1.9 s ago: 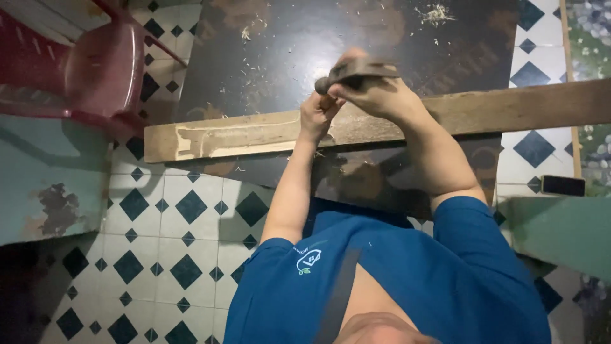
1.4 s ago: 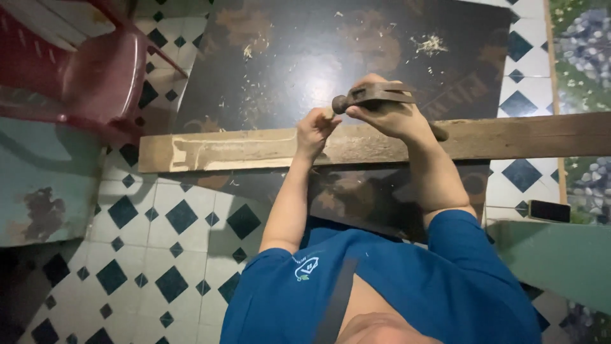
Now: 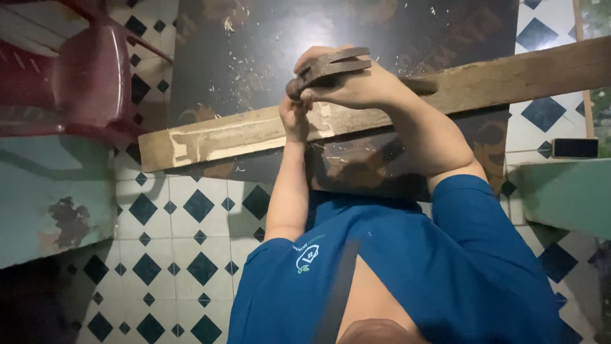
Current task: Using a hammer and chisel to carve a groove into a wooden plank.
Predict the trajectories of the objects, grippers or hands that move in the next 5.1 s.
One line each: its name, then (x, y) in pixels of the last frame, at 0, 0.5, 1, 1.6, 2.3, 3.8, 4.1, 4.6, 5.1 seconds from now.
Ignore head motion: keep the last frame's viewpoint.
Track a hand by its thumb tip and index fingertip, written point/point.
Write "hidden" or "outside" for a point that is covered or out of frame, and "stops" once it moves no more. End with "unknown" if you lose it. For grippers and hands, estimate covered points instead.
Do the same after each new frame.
claw hammer: (339, 67) (346, 64) (345, 68) (340, 66) (326, 61) (348, 69) (350, 68) (363, 86) (487, 116)
wooden-handled chisel: (295, 101) (279, 102) (283, 101) (281, 96) (291, 98) (300, 100) (290, 97) (310, 109) (339, 133)
left hand: (298, 105)/(307, 106) (276, 105)/(293, 102) (282, 106)/(291, 104) (279, 108)/(289, 108) (293, 102)/(303, 105) (299, 104)/(307, 106) (288, 102)/(301, 97) (312, 107)/(307, 118) (357, 149)/(343, 129)
right hand: (303, 96)/(296, 75) (304, 90)/(305, 63) (306, 96)/(303, 70) (294, 94)/(294, 64) (281, 82)/(291, 65) (310, 98)/(317, 79) (315, 94)/(320, 72) (324, 107)/(327, 81) (481, 128)/(479, 93)

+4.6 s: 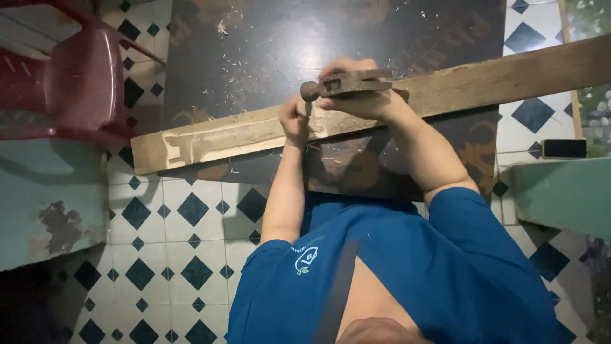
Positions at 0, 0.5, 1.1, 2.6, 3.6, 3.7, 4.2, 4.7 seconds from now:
claw hammer: (355, 84) (477, 112) (516, 117) (345, 41) (355, 35) (349, 42) (347, 46) (338, 67)
wooden-handled chisel: (304, 109) (333, 132) (344, 117) (296, 75) (305, 73) (304, 72) (302, 76) (300, 79)
left hand: (305, 106)/(301, 118) (351, 148)/(337, 128) (370, 130)/(349, 116) (298, 74)/(306, 70) (306, 75)/(310, 72) (306, 74)/(310, 72) (309, 77)/(309, 73) (316, 78)/(314, 62)
right hand: (317, 105)/(320, 80) (471, 125)/(468, 90) (600, 96)/(555, 109) (320, 57)/(318, 39) (324, 54)/(335, 36) (316, 55)/(327, 42) (321, 62)/(329, 44) (304, 83)/(311, 63)

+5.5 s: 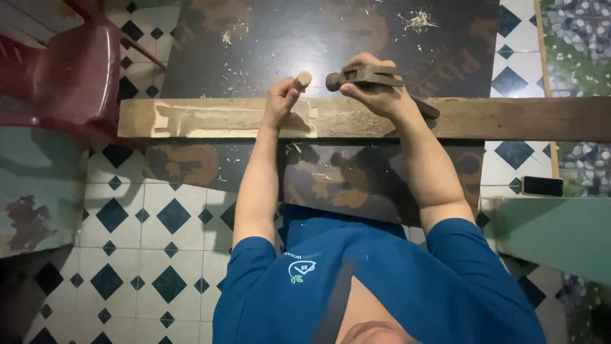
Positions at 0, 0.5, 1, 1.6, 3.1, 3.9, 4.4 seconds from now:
wooden-handled chisel: (294, 88) (313, 97) (314, 99) (307, 93) (298, 96) stops
left hand: (296, 91)/(303, 94) (326, 100)/(319, 94) (329, 101)/(321, 94) (316, 98)/(311, 90) (309, 98)/(301, 95) (302, 102)/(294, 109) (306, 102)/(295, 108)
right hand: (338, 87)/(345, 70) (333, 80)/(342, 64) (349, 77)/(359, 65) (340, 80)/(348, 68) (339, 81)/(343, 65) (328, 87)/(337, 72) (330, 85)/(339, 71)

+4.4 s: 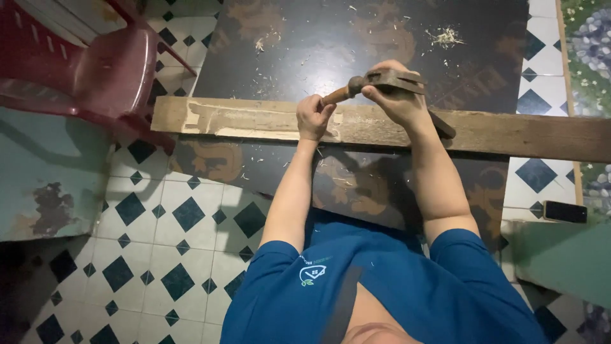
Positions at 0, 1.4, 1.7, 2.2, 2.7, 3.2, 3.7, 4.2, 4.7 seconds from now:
claw hammer: (395, 84) (400, 86) (402, 87) (400, 87) (395, 86) (401, 87) (392, 88) (404, 84) (396, 101)
right hand: (361, 88)/(370, 75) (365, 92)/(374, 76) (368, 94)/(375, 79) (364, 96)/(369, 84) (359, 95)/(366, 76) (364, 98)/(364, 78) (357, 101)/(358, 81) (371, 92)/(373, 73) (362, 114)/(363, 94)

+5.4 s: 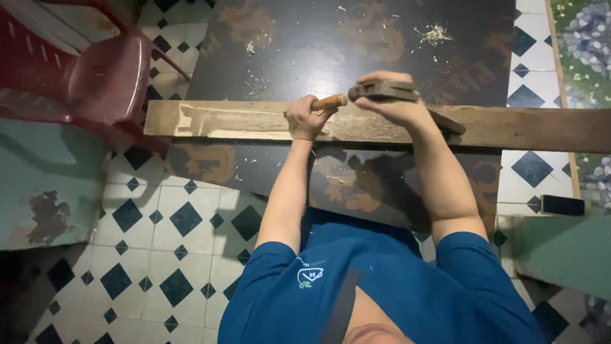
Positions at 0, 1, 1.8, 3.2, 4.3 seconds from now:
claw hammer: (391, 94) (387, 94) (384, 96) (379, 104) (383, 97)
right hand: (352, 106)/(355, 87) (352, 106)/(354, 86) (347, 109)/(349, 88) (346, 116)/(347, 98) (351, 108)/(352, 89)

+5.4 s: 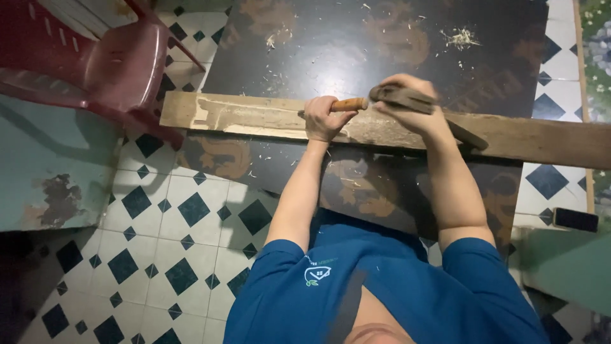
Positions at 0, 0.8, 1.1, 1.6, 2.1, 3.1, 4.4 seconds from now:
left hand: (358, 112)/(336, 107) (360, 112)/(335, 110) (360, 113)/(336, 108) (361, 109)/(337, 106) (362, 117)/(339, 110) (359, 107)/(335, 105) (328, 90)/(326, 107)
right hand: (372, 106)/(379, 86) (373, 112)/(375, 94) (372, 112)/(374, 94) (376, 106)/(383, 88) (374, 112)/(378, 94) (371, 117)/(375, 101) (370, 113)/(375, 95)

